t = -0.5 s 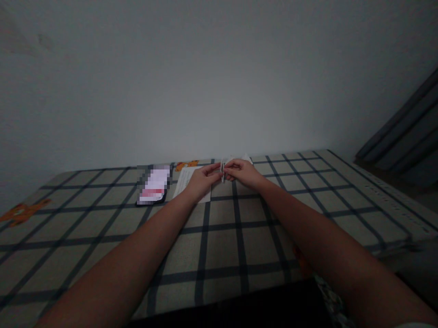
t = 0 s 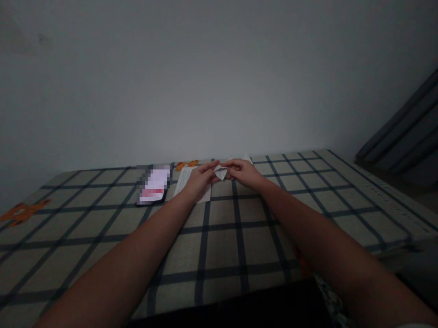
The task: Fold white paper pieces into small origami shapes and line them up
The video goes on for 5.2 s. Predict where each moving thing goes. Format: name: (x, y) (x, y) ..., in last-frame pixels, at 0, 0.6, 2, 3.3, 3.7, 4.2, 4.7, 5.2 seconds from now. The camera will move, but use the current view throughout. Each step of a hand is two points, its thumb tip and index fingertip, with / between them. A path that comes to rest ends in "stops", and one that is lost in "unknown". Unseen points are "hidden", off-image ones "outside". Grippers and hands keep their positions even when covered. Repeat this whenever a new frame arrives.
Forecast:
small folded white origami piece: (221, 173) (220, 171) (224, 170) (219, 164) (218, 163) (219, 164) (219, 169) (220, 169)
left hand: (218, 172)/(219, 162) (225, 176)/(219, 159) (226, 176)/(226, 177) (206, 159)/(207, 160) (205, 158)/(205, 159) (218, 166)/(216, 162) (221, 173)/(222, 163) (222, 172)/(221, 167)
right hand: (227, 170)/(222, 167) (225, 171)/(221, 167) (226, 167)/(226, 167) (230, 162)/(229, 162) (231, 161)/(231, 161) (231, 165)/(230, 162) (226, 172)/(223, 170) (225, 170)/(225, 170)

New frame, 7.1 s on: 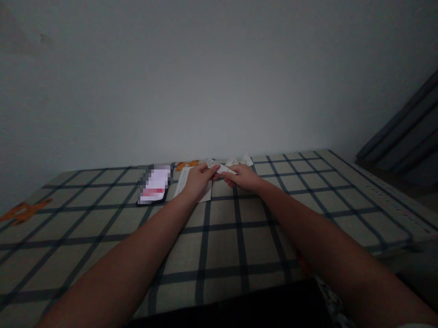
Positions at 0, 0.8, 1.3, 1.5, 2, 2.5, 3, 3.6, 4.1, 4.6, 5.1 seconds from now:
small folded white origami piece: (222, 169) (225, 171) (225, 173) (222, 174) (222, 175) (224, 177) (224, 177) (217, 172) (219, 166) (220, 161) (215, 161)
left hand: (220, 167)/(219, 170) (221, 169)/(221, 171) (222, 171)/(223, 167) (220, 171)/(220, 162) (221, 172)/(221, 163) (222, 173)/(222, 177) (221, 174)/(220, 179) (214, 172)/(212, 167) (212, 166)/(209, 159) (208, 166)/(207, 159) (203, 165)/(202, 156)
right hand: (223, 174)/(226, 182) (227, 167)/(225, 171) (225, 169)/(224, 170) (224, 171)/(223, 170) (226, 171)/(223, 173) (226, 173)/(225, 174) (228, 172)/(227, 176) (221, 181)/(219, 176) (223, 171)/(223, 170) (218, 167)/(223, 168) (213, 171)/(216, 170)

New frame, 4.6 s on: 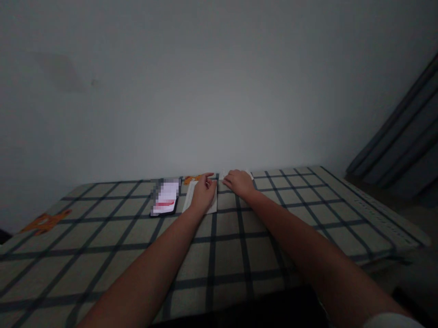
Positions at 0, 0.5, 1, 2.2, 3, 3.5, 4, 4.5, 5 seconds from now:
printed white paper sheet: hidden hidden hidden (206, 182) (205, 191) (220, 178) (222, 176) (243, 161) (233, 167)
stack of printed white papers: (196, 196) (196, 196) (196, 196) hidden (206, 211) (206, 209) (206, 207) (200, 202) (202, 206)
right hand: (224, 182)/(227, 182) (219, 185)/(222, 184) (206, 215)/(205, 208) (220, 184)/(220, 187) (213, 203)/(213, 200) (237, 170)/(237, 170) (238, 168)/(238, 169) (260, 164)/(259, 165) (250, 166)/(250, 165)

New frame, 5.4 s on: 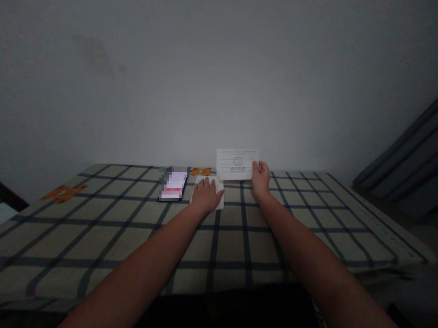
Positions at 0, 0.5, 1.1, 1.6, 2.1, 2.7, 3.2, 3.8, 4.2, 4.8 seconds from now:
printed white paper sheet: (237, 164) (236, 163) (237, 172) (236, 176) (235, 181) (234, 181) (233, 181) (235, 182) stops
left hand: (224, 191)/(214, 181) (222, 177)/(225, 169) (228, 170)/(225, 169) (236, 177)/(228, 164) (237, 177)/(227, 162) (233, 174)/(232, 171) (233, 174)/(231, 172) (232, 174)/(230, 178) stops
right hand: (255, 163)/(254, 164) (254, 162)/(253, 163) (252, 167)/(253, 169) (241, 174)/(243, 174) (240, 175)/(240, 176) (242, 173)/(238, 175) (242, 174)/(238, 176) (243, 175)/(240, 177) stops

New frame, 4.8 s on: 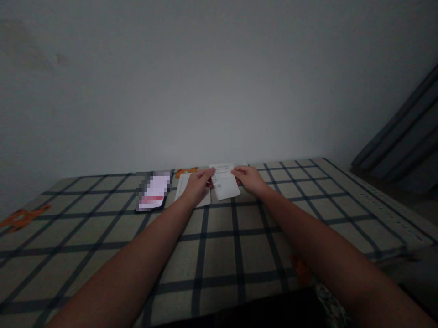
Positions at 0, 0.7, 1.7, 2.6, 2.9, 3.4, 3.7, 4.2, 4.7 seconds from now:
printed white paper sheet: (224, 181) (222, 176) (224, 169) (224, 166) (225, 165) (223, 165) (221, 163) (220, 163) (225, 162)

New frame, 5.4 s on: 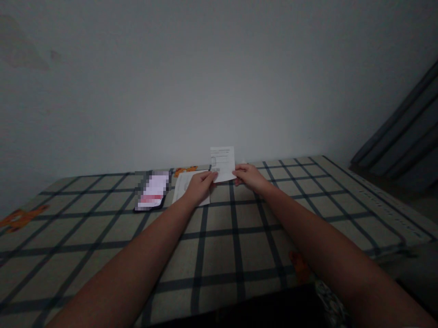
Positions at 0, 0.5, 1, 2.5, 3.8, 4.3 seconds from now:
printed white paper sheet: (223, 164) (224, 170) (223, 175) (224, 180) (223, 182) (222, 183)
left hand: (216, 174)/(218, 180) (216, 175)/(218, 176) (214, 175)/(215, 175) (214, 173)/(217, 170) (212, 172)/(216, 167) (212, 171)/(214, 167)

